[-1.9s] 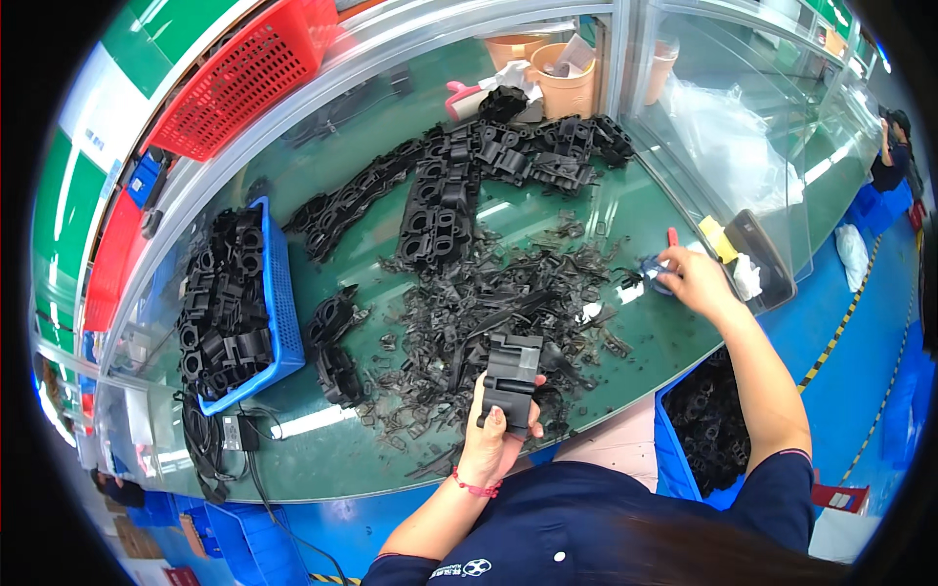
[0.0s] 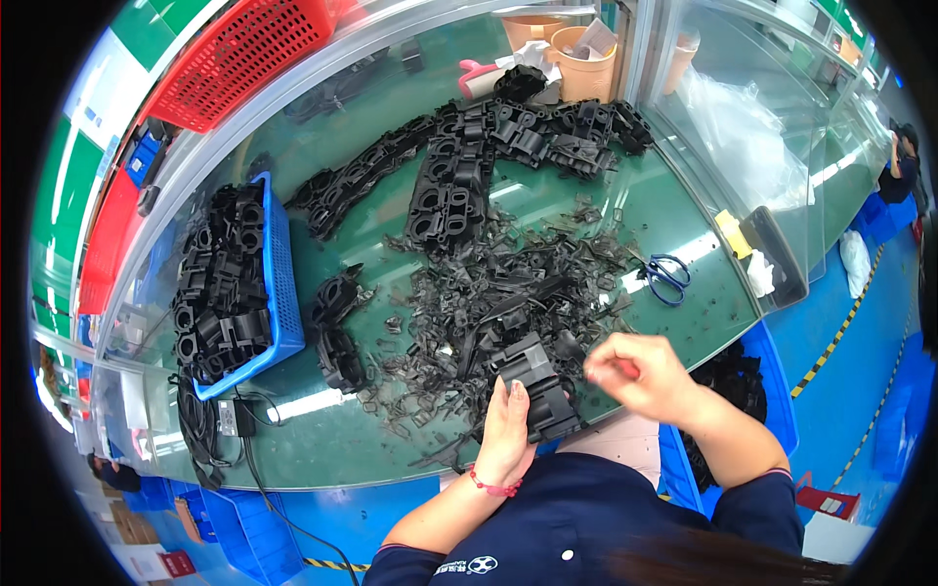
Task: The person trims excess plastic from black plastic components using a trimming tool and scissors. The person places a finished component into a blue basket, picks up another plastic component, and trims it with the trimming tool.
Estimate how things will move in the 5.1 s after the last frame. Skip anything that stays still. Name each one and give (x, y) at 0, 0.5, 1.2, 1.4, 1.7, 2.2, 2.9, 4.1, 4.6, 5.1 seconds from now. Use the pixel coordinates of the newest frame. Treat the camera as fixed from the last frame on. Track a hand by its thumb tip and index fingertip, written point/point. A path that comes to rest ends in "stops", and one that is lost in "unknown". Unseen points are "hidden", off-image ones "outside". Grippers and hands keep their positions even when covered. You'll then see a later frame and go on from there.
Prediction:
black plastic component with two round holes: (535, 388) (546, 434) (528, 379) (530, 380) (537, 378) (546, 400) (549, 408) (518, 397) (541, 392) (549, 399)
blue-handled scissors: (661, 274) (661, 274) (661, 274) (658, 275) (660, 277) (622, 355) (614, 360) (612, 380) (615, 375) (609, 370)
red trimming tool: (621, 368) (640, 456) (701, 245) (721, 244) stops
left hand: (511, 382)/(539, 371) (512, 458)/(509, 357) (498, 379)/(497, 345) (499, 379)/(500, 342) (501, 376)/(521, 347) (497, 377)/(552, 365) (501, 380)/(563, 378) (559, 421)/(497, 393) (569, 430)/(522, 383) (578, 433)/(543, 409)
right hand: (591, 380)/(591, 356) (584, 484)/(588, 452) (698, 258)/(703, 231) (676, 282)/(677, 257) (672, 288)/(669, 264) (624, 375)/(621, 347) (626, 361)/(613, 353) (613, 398)/(617, 365) (610, 387)/(619, 358) (607, 384)/(610, 356)

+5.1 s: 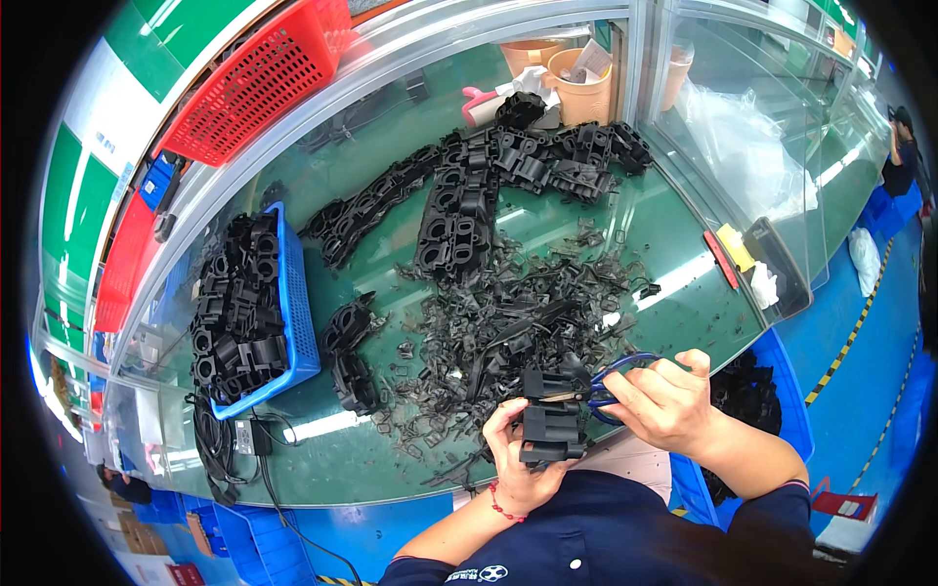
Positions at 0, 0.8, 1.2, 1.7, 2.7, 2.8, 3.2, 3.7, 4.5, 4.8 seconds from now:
black plastic component with two round holes: (554, 418) (549, 421) (556, 413) (539, 417) (542, 421) (543, 422) (545, 410) (535, 407) (546, 409) (562, 465)
blue-handled scissors: (607, 390) (627, 364) (682, 295) (668, 308) stops
red trimming tool: (721, 259) (721, 259) (721, 259) (714, 255) (614, 424) (613, 424) (623, 403) (608, 431) (622, 416) (623, 446)
left hand: (583, 450)/(548, 427) (579, 453)/(541, 425) (578, 457)/(520, 391) (512, 427)/(512, 393) (518, 440)/(512, 375) (518, 439)/(513, 374) (524, 425)/(523, 364) (507, 426)/(508, 362) (532, 435)/(510, 356) (487, 413)/(577, 417)
right hand: (610, 403)/(613, 376) (627, 378)/(636, 349) (682, 303)/(693, 290) (727, 265)/(728, 261) (583, 440)/(579, 390) (585, 443)/(580, 401) (591, 418)/(586, 387) (586, 430)/(572, 416) (599, 409)/(587, 394) (599, 438)/(583, 436)

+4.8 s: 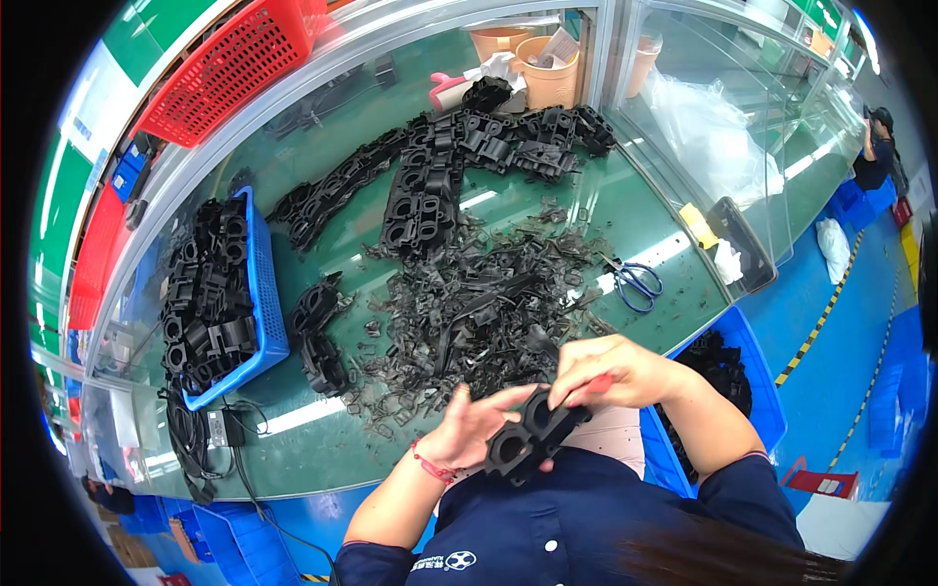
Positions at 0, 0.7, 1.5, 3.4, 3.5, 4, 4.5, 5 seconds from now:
black plastic component with two round holes: (533, 434) (521, 409) (522, 419) (504, 405) (502, 404) (494, 403) (475, 389) (487, 395)
red trimming tool: (592, 388) (562, 366) (570, 348) (521, 404) (519, 404) (557, 358) (547, 383) (530, 408)
left hand: (456, 382)/(545, 388) (527, 427)/(509, 368) (523, 426)/(519, 379) (512, 420)/(487, 371) (509, 417)/(488, 370) (483, 409)/(485, 369) (461, 392)/(465, 361) (502, 407)/(465, 364)
right hand: (568, 404)/(552, 402) (548, 384)/(541, 382) (558, 369)/(563, 362) (541, 410)/(537, 399) (542, 409)/(537, 396) (543, 381)/(552, 388) (537, 400)/(528, 388) (543, 403)/(534, 391)

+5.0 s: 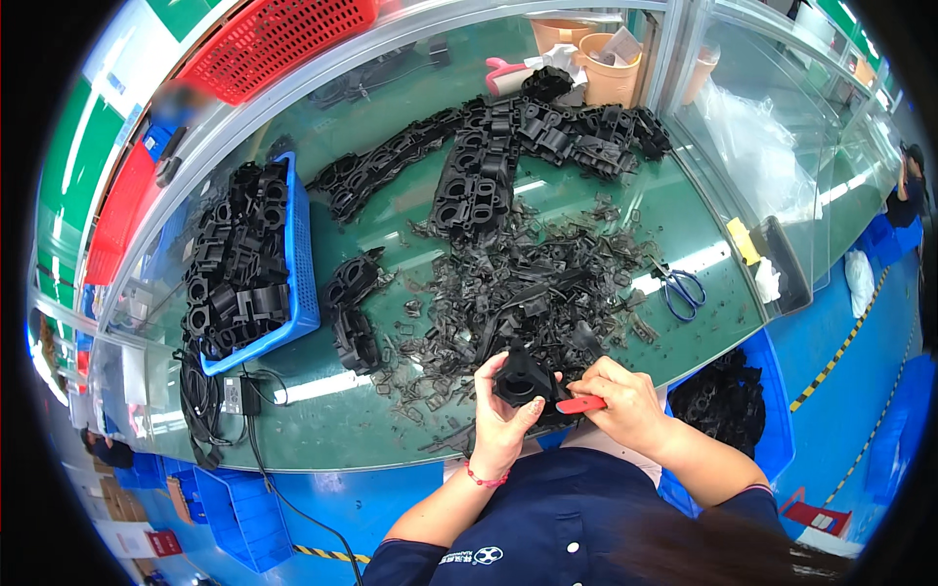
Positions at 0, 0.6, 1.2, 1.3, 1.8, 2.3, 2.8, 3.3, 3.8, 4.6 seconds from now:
black plastic component with two round holes: (528, 387) (547, 400) (546, 375) (548, 373) (555, 366) (539, 363) (534, 373) (547, 379) (481, 360) (215, 208)
red trimming tool: (582, 404) (642, 376) (632, 352) (636, 350) (618, 347) (604, 349) (606, 368) (609, 374) (604, 387) (638, 359)
left hand: (543, 400)/(508, 353) (534, 422)/(529, 353) (460, 364)/(535, 349) (460, 364)/(533, 347) (572, 406)/(526, 347) (529, 387)/(518, 334) (507, 383)/(527, 343) (544, 408)/(527, 350) (471, 390)/(452, 333) (239, 202)/(223, 197)
right hand: (582, 400)/(575, 387) (607, 384)/(605, 371) (587, 360)/(585, 338) (591, 357)/(589, 334) (589, 361)/(582, 325) (565, 379)/(556, 342) (564, 383)/(556, 343) (563, 397)/(564, 342) (563, 399)/(569, 341) (601, 361)/(598, 322)

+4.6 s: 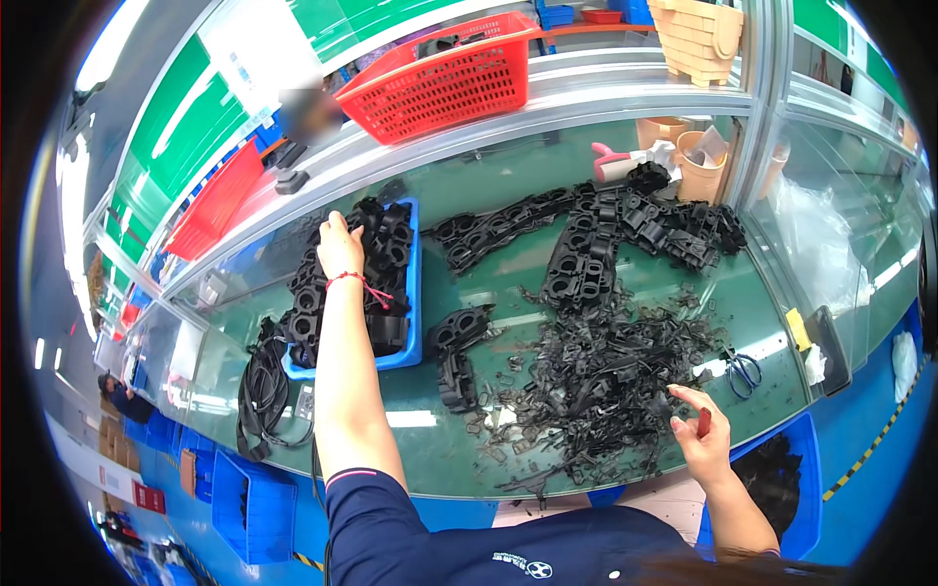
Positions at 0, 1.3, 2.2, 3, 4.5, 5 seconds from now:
red trimming tool: (703, 423) (698, 429) (680, 440) (711, 386) (720, 382) (684, 419)
black plastic component with oval slots: (457, 382) (623, 455) (617, 457) (603, 425) (619, 411) (621, 416)
left hand: (362, 230)/(347, 221) (596, 461)/(624, 421) (594, 431)/(632, 443) (570, 417)/(612, 408) (637, 439)/(598, 385) (627, 435)/(603, 390)
right hand: (673, 424)/(677, 390) (676, 436)/(657, 430) (643, 449)/(637, 442) (679, 383)/(676, 373) (686, 381)/(681, 372) (646, 427)/(639, 422)

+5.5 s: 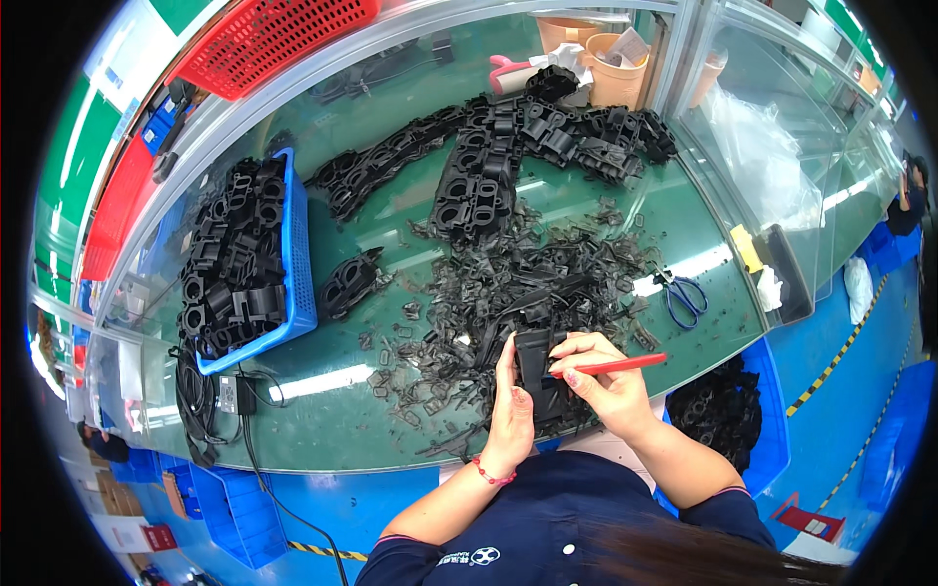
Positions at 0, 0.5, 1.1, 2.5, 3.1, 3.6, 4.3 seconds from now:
red trimming tool: (611, 366) (611, 407) (616, 361) (647, 320) (627, 369) (644, 337) (629, 357)
black plastic component with oval slots: (539, 377) (550, 384) (509, 366) (536, 380) (554, 390) (554, 395) (551, 407)
left hand: (516, 390)/(510, 337) (533, 371)/(518, 354) (495, 362)/(495, 332) (540, 406)/(520, 337) (574, 425)/(528, 348) (550, 421)/(538, 347) (544, 427)/(535, 351)
right hand: (564, 378)/(555, 372) (579, 370)/(574, 359) (573, 384)/(562, 381) (605, 321)/(598, 305) (577, 373)/(566, 361) (599, 335)/(584, 329) (580, 374)/(569, 365)

